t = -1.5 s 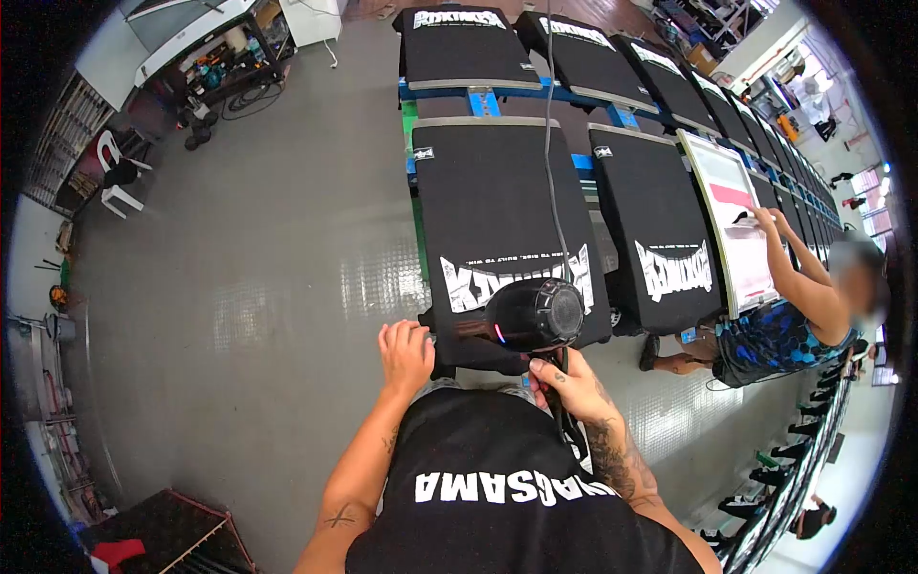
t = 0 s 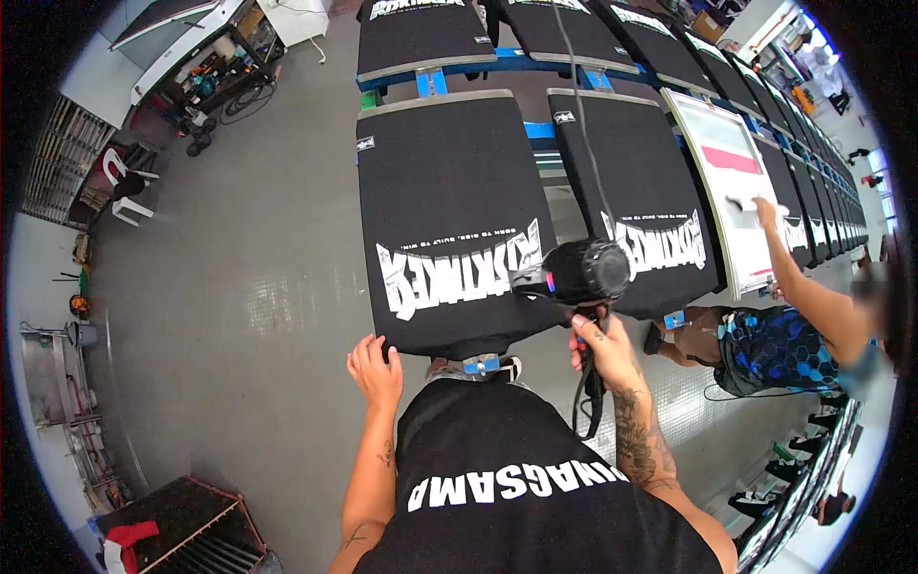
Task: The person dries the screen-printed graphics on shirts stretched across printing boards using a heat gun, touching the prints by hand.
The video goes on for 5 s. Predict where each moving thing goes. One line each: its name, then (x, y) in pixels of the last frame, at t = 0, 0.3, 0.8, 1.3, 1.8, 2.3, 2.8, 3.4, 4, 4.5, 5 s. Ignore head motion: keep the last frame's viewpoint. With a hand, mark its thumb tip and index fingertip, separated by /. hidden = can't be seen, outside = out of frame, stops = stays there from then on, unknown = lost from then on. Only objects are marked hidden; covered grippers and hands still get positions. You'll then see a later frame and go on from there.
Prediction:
black hair dryer (heat gun): (584, 276) (455, 266) (381, 200) (555, 205) (566, 264) (404, 257) (402, 195) (588, 240) (434, 265) (370, 200) (546, 191)
left hand: (391, 350)/(381, 338) (373, 310)/(364, 298) (357, 295)/(350, 280) (384, 293)/(376, 278) (395, 316)/(384, 301) (365, 315)/(356, 300) (353, 293)/(346, 278) (393, 299)/(384, 285) (375, 311)/(367, 297) (353, 300)/(345, 286) (387, 294)/(380, 278)
right hand: (576, 317)/(574, 322) (460, 302)/(462, 313) (384, 233)/(389, 246) (554, 239)/(548, 253) (568, 301)/(556, 310) (418, 285)/(418, 297) (411, 226)/(410, 236) (594, 278)/(582, 282) (450, 297)/(444, 304) (380, 231)/(381, 240) (549, 225)/(542, 235)

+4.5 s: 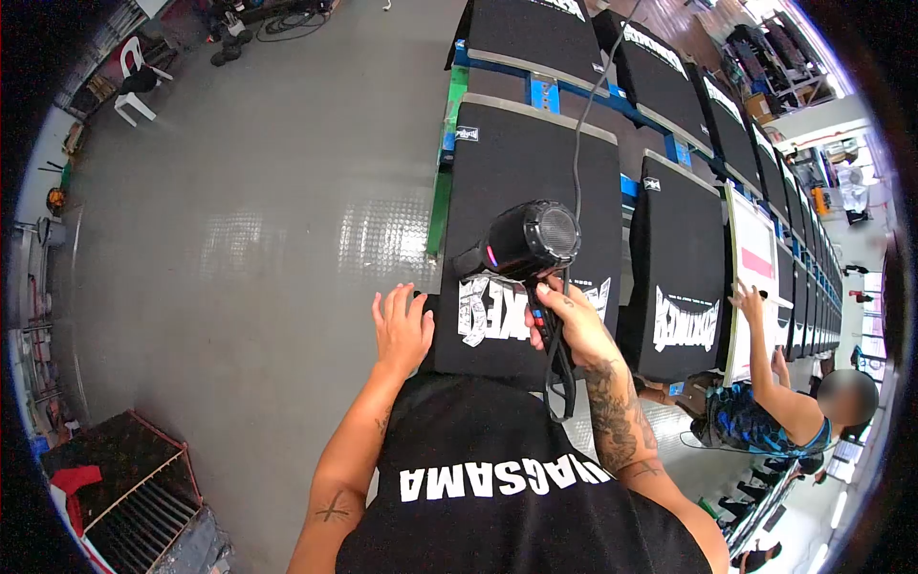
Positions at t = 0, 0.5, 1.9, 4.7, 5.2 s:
black hair dryer (heat gun): (531, 243) (669, 291) (537, 245) hidden hidden
left hand: (428, 316)/(423, 299) (468, 320)/(466, 302) (437, 302)/(432, 282) unknown
right hand: (541, 287)/(526, 289) (665, 324)/(651, 325) (546, 290)/(528, 292) unknown

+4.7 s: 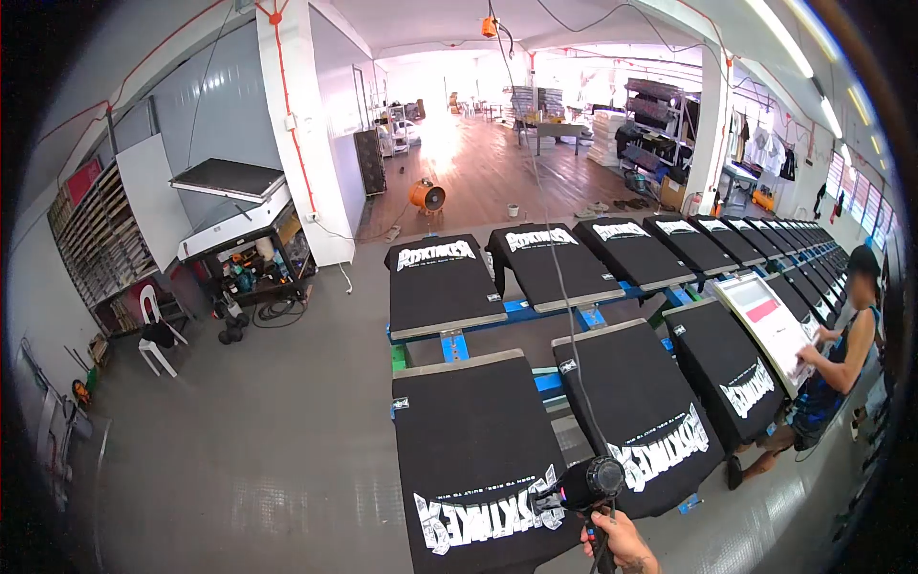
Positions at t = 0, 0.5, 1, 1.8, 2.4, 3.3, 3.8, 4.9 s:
black hair dryer (heat gun): hidden hidden hidden (462, 485) (454, 475) (625, 498) (501, 523) (584, 450)

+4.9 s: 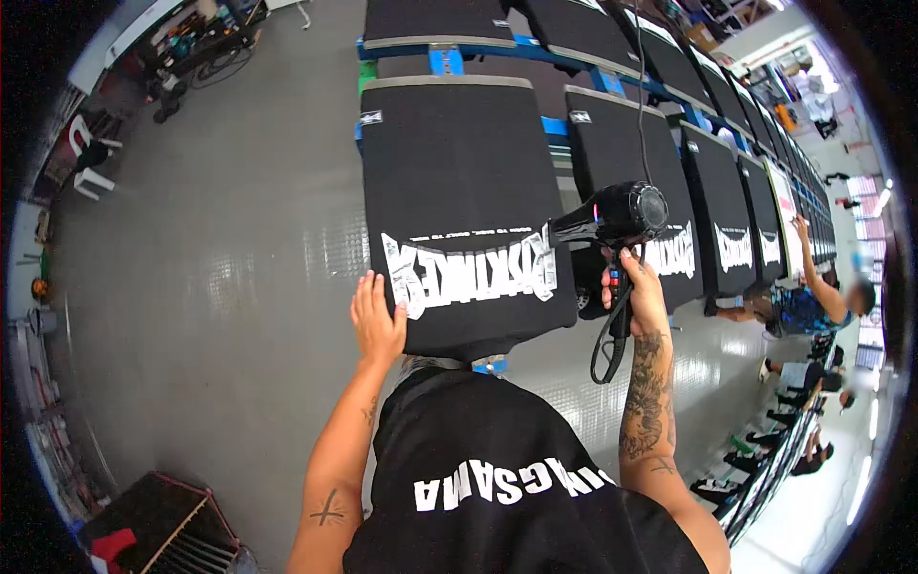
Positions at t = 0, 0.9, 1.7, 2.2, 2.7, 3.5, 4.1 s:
black hair dryer (heat gun): (625, 215) (457, 262) (593, 191) (540, 196) (473, 218) (564, 233) (478, 267)
left hand: (400, 305)/(379, 276) (381, 311)/(365, 288) (398, 260)/(360, 233) (387, 264)/(357, 242) (392, 277)/(358, 253) (398, 296)/(366, 273) (379, 289)/(362, 267)
right hand: (623, 250)/(605, 254) (489, 286)/(476, 320) (614, 212)/(577, 230) (573, 216)/(537, 248) (510, 236)/(487, 280) (597, 255)/(557, 279) (518, 284)/(494, 335)

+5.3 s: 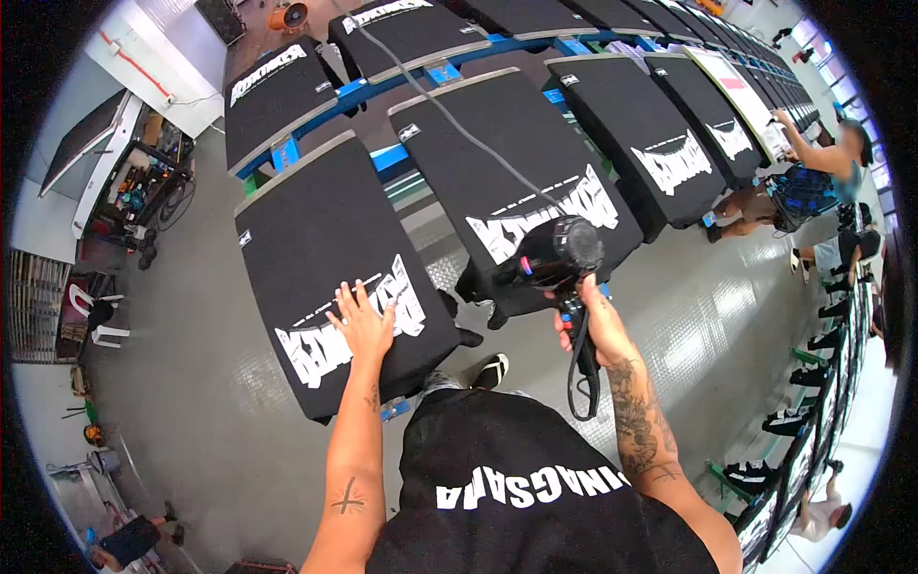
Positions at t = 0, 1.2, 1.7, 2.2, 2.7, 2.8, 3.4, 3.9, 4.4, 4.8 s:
black hair dryer (heat gun): (558, 254) (524, 168) (670, 183) (650, 186) (562, 147) (586, 136) (566, 127) (580, 155) (699, 178) (648, 188)
left hand: (391, 305)/(356, 283) (413, 271)/(376, 254) (454, 316)/(423, 311) (478, 328)/(451, 320) (354, 316)/(319, 322) (339, 311)/(305, 320) (329, 310)/(297, 319) (394, 315)/(361, 320) (514, 307)/(484, 299) (522, 291)/(494, 277)
right hand: (590, 273)/(551, 299) (558, 173)/(544, 216) (695, 194)/(666, 218) (676, 194)/(653, 225) (594, 148)/(578, 186) (617, 137)/(598, 171) (597, 127)/(577, 163) (611, 157)/(601, 193) (721, 189)/(697, 209) (666, 212)/(654, 224)

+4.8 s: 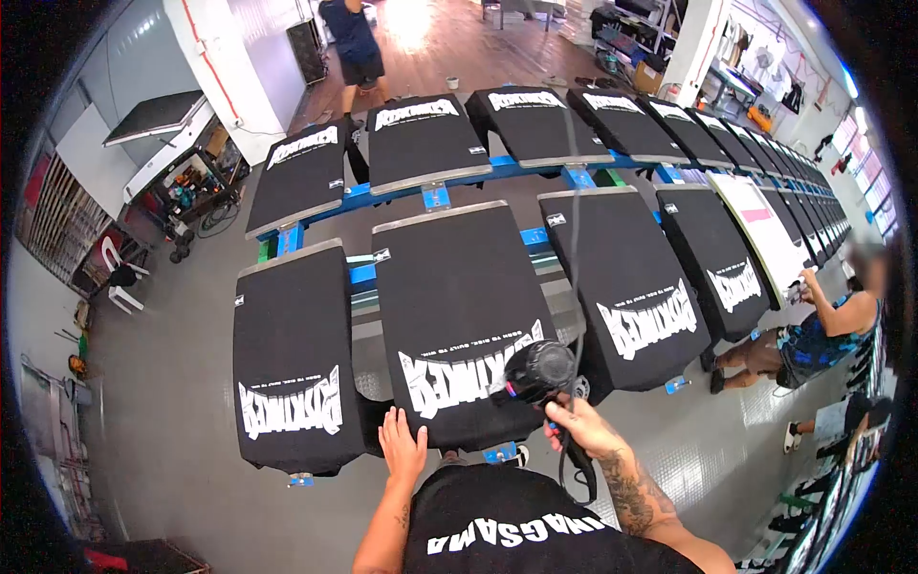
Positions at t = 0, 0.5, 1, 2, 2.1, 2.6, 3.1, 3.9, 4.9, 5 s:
black hair dryer (heat gun): (541, 375) (395, 329) (545, 303) (429, 357) (409, 346) (518, 289) (607, 349) (425, 343) (601, 326) (601, 337)
left hand: (422, 430)/(401, 412) (399, 412)/(382, 391) (411, 408)/(393, 388) (414, 421)/(397, 402) (408, 418)/(392, 398) (407, 401)/(391, 381) (459, 423)/(444, 406) (399, 402)/(386, 384) (448, 414)/(431, 399) (447, 417)/(430, 403)
right hand: (547, 404)/(541, 410) (414, 345)/(418, 374) (555, 331)/(549, 347) (451, 380)/(453, 395) (431, 370)/(432, 384) (526, 320)/(522, 332) (617, 378)/(610, 387) (442, 371)/(442, 378) (614, 351)/(605, 362) (616, 363)/(609, 376)

